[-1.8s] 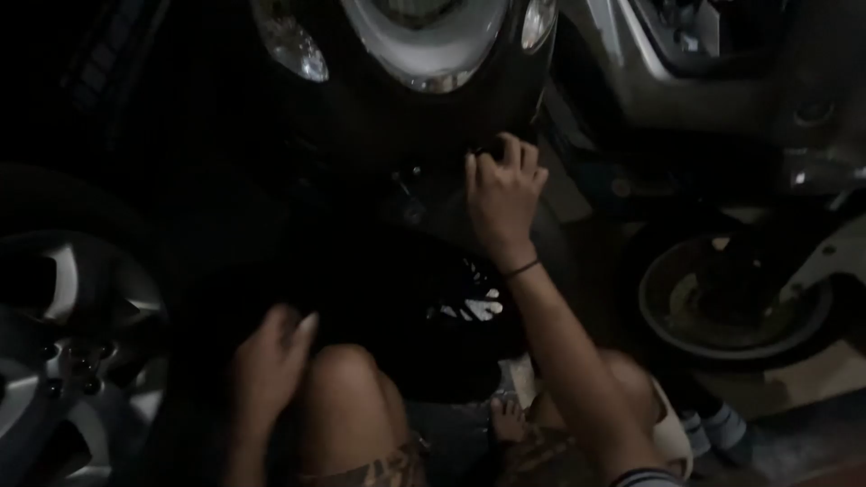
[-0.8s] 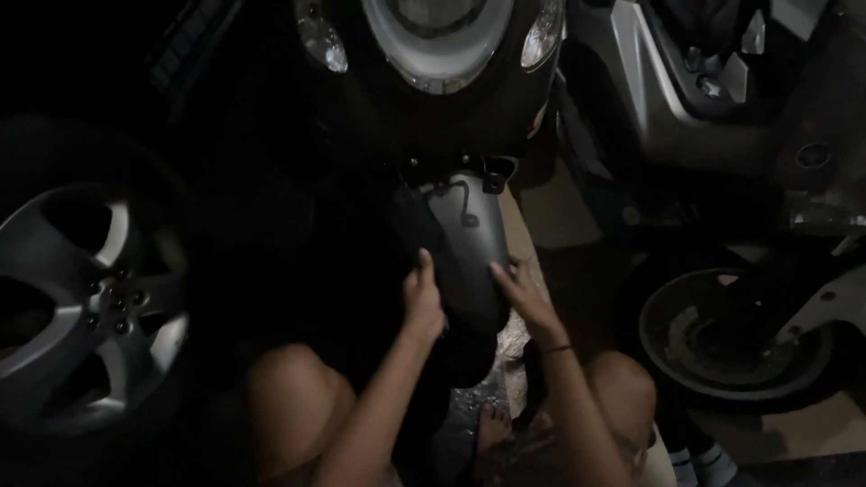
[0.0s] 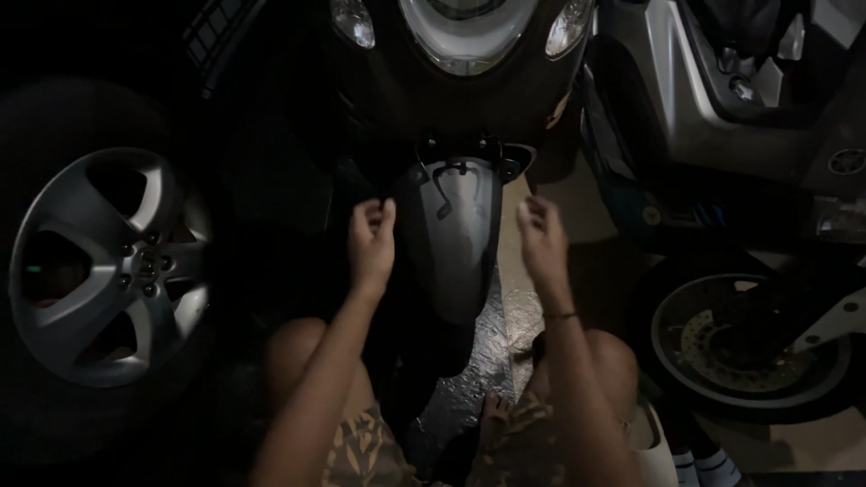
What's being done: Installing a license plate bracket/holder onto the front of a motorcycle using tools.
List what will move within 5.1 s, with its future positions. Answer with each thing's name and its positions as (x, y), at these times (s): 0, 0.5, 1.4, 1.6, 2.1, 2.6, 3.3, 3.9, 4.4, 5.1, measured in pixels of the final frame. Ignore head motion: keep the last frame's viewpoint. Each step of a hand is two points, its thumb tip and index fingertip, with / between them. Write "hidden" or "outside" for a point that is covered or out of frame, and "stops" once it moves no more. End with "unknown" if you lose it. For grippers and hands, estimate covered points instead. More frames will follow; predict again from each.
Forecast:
black license plate bracket: (461, 149) (461, 149) (458, 144) (459, 141) (460, 142) (468, 150) (462, 150) (477, 323) stops
left hand: (391, 210)/(379, 202) (388, 192)/(389, 172) (431, 177)/(403, 146) (432, 168)/(408, 144) (433, 168)/(413, 147) (434, 182)/(413, 155) (447, 174)/(422, 149) (413, 202)/(383, 176) outside outside
right hand: (520, 209)/(531, 197) (565, 172)/(536, 177) (496, 178)/(507, 161) (485, 170)/(503, 146) (492, 173)/(508, 146) (551, 149)/(527, 154) (496, 144)/(507, 145) (474, 290)/(499, 270) outside outside

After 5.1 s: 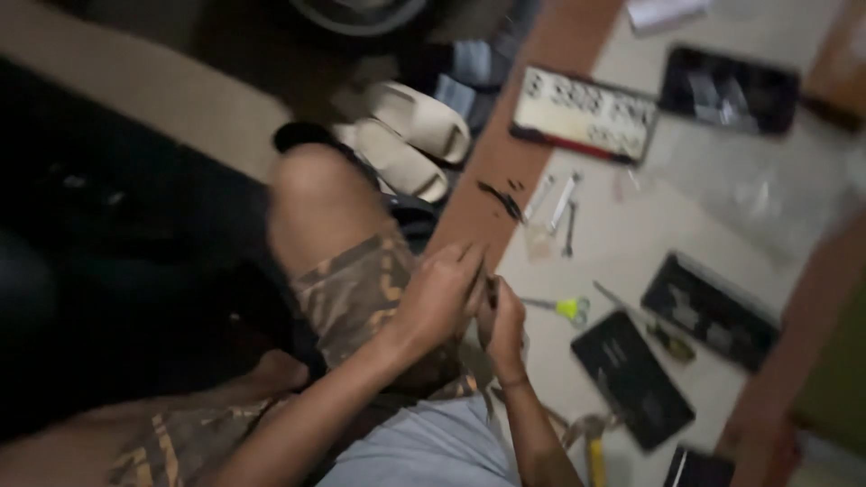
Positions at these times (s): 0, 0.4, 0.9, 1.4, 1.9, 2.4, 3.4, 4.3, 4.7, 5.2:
ratchet socket wrench: (491, 291) (401, 233) (242, 248) (218, 203) (244, 174) (243, 163) (238, 155) (245, 149) (255, 134) (235, 151)
left hand: (478, 279)/(483, 245) (343, 172)/(385, 196) (69, 85)/(95, 71) outside (87, 19)/(105, 56) (27, 5)/outside (17, 1)/(30, 27) (66, 12)/(69, 20) outside outside/(15, 100)
right hand: (488, 289)/(486, 289) (412, 243)/(409, 225) (254, 260)/(246, 228) (218, 220)/(219, 195) (243, 194)/(251, 183) (244, 186)/(258, 180) (238, 178)/(242, 161) (247, 167)/(256, 160) (257, 155)/(253, 144) (239, 173)/(243, 160)

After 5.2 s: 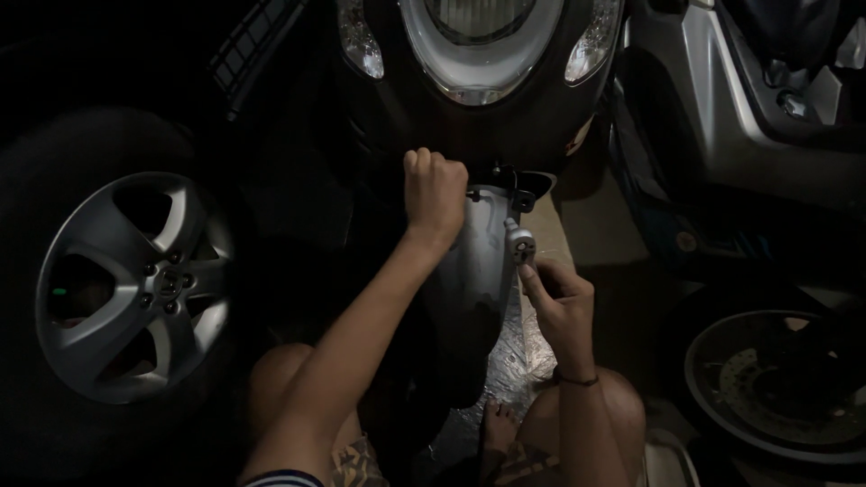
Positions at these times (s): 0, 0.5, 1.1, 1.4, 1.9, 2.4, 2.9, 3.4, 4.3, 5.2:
black license plate bracket: (476, 180) (481, 177) (484, 173) (486, 175) (477, 166) (451, 172) (438, 171) (444, 179) (464, 179) (461, 173)
ratchet socket wrench: (528, 261) (527, 257) (527, 253) (526, 256) (521, 247) (504, 189) (488, 166) (474, 174) (538, 170) (536, 163)
left hand: (440, 176)/(447, 187) (441, 170)/(448, 188) (454, 166)/(455, 173) (460, 183)/(453, 186) (450, 160)/(448, 172) (433, 212)/(405, 178) (474, 207)/(469, 187) (473, 197)/(483, 191) (497, 193)/(504, 182) (503, 195)/(495, 178)
right hand: (524, 269)/(523, 267) (524, 267)/(523, 260) (524, 263)/(524, 256) (523, 265)/(524, 257) (518, 255)/(522, 241) (514, 188)/(518, 187) (508, 148)/(517, 167) (486, 148)/(497, 167) (563, 180)/(591, 153) (559, 173)/(581, 143)

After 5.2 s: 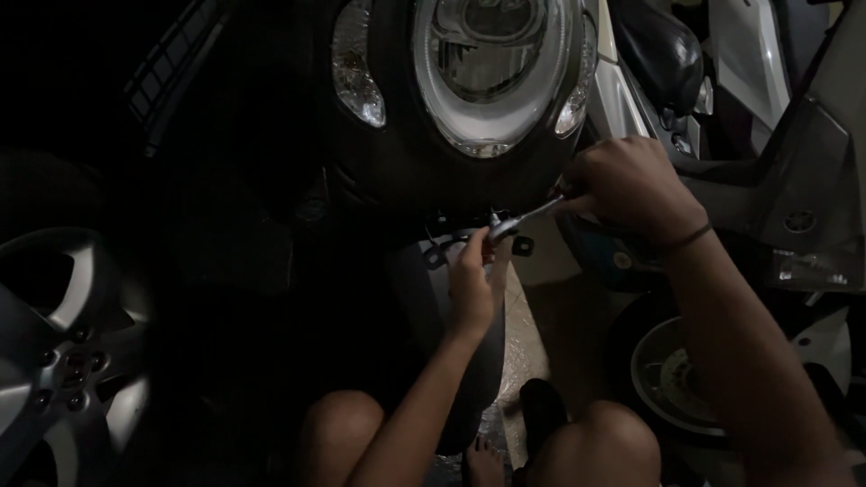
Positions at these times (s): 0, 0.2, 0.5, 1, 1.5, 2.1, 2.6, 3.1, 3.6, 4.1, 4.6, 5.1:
black license plate bracket: (472, 229) (470, 232) (468, 234) (477, 232) (469, 233) (451, 226) (444, 222) (445, 223) (453, 222) (442, 221) (454, 226) (448, 219)
ratchet socket wrench: (537, 211) (538, 218) (534, 219) (538, 215) (508, 216) (512, 206) (514, 206) (501, 203) (500, 209) (511, 207) (488, 224) (506, 203)
left hand: (514, 244)/(498, 229) (510, 242)/(489, 222) (506, 240)/(486, 226) (518, 239)/(502, 228) (495, 234)/(499, 235) (469, 207)/(475, 218) (471, 200)/(471, 211) (472, 203)/(467, 217) (473, 208)/(471, 220) (461, 202)/(462, 217) (468, 211)/(470, 214) (456, 204)/(468, 224)
right hand: (563, 218)/(573, 191) (557, 224)/(571, 198) (553, 224)/(569, 202) (552, 212)/(574, 190) (518, 178)/(542, 182) (526, 209)/(545, 180) (530, 220)/(549, 190) (514, 192)/(529, 181) (511, 185)/(522, 177) (524, 219)/(541, 194) (488, 185)/(501, 192) (522, 197)/(539, 180)

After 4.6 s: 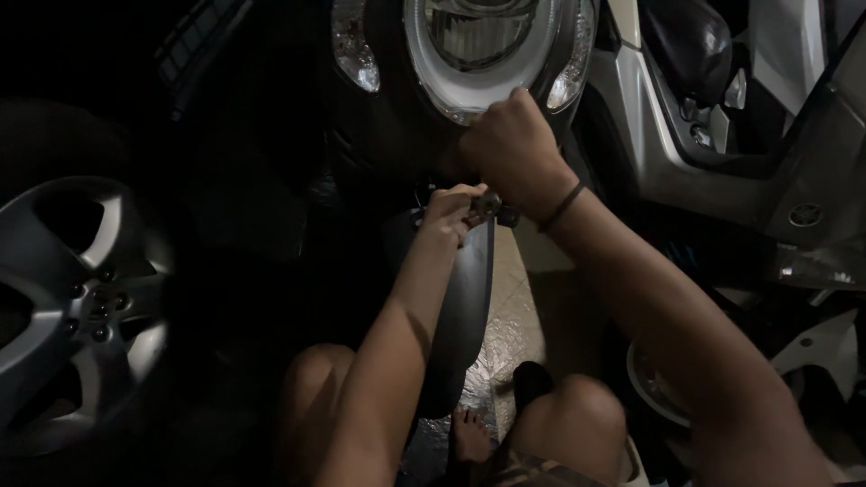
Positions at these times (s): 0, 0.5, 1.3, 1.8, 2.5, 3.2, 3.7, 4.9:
black license plate bracket: (460, 199) (455, 191) (453, 165) (447, 175) (445, 176) (449, 176) (452, 174) (456, 174)
ratchet socket wrench: (492, 198) (511, 175) (513, 146) (468, 168) (491, 158) (494, 147) (473, 146) (481, 158)
left hand: (476, 186)/(478, 189) (465, 178)/(475, 199) (494, 214)/(460, 158) (474, 194)/(478, 187) (479, 180)/(466, 183) (480, 181)/(470, 180) (489, 182)/(475, 180) (488, 223)/(471, 206)
right hand: (492, 154)/(503, 161) (527, 171)/(546, 154) (523, 149)/(544, 122) (461, 114)/(476, 120) (504, 142)/(514, 120) (553, 45)/(538, 91) (469, 51)/(491, 99) (502, 49)/(500, 89)

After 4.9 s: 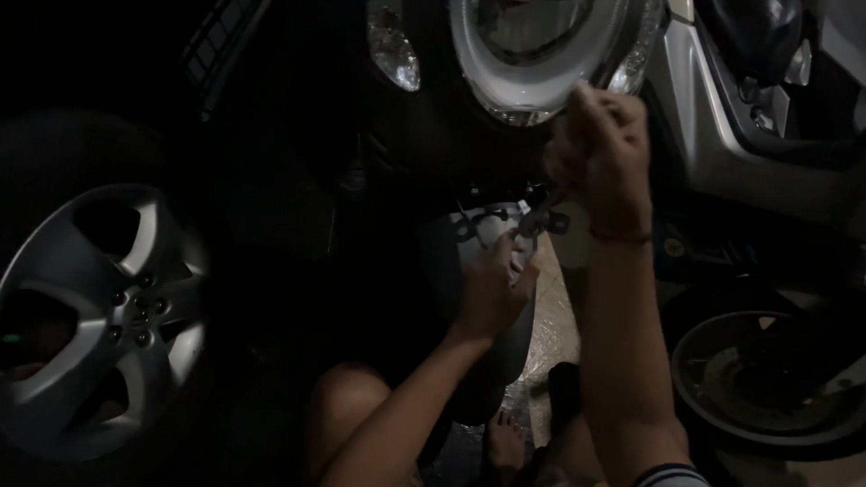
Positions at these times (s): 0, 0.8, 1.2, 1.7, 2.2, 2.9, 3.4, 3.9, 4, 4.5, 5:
black license plate bracket: (506, 203) (518, 204) (524, 204) (524, 206) (522, 207) (514, 199) (517, 207) (517, 205) (516, 205) (515, 212) (525, 225)
ratchet socket wrench: (547, 207) (530, 201) (540, 193) (543, 195) (518, 196) (540, 199) (539, 197) (548, 206) (548, 209) (526, 200) (484, 228)
left hand: (540, 258)/(520, 237) (513, 240)/(496, 234) (496, 224)/(502, 233) (511, 225)/(507, 235) (512, 221)/(498, 215) (506, 221)/(490, 211) (474, 196)/(498, 204) (478, 195)/(490, 204) (487, 201)/(493, 203) (496, 202)/(497, 207) (479, 213)/(472, 227)
right hand: (582, 89)/(574, 132) (580, 107)/(583, 158) (592, 89)/(576, 124) (619, 80)/(613, 133) (500, 90)/(503, 134) (657, 131)/(622, 162) (642, 101)/(611, 136) (672, 151)/(644, 176) (672, 167)/(640, 185) (607, 101)/(566, 112) (503, 117)/(483, 123)

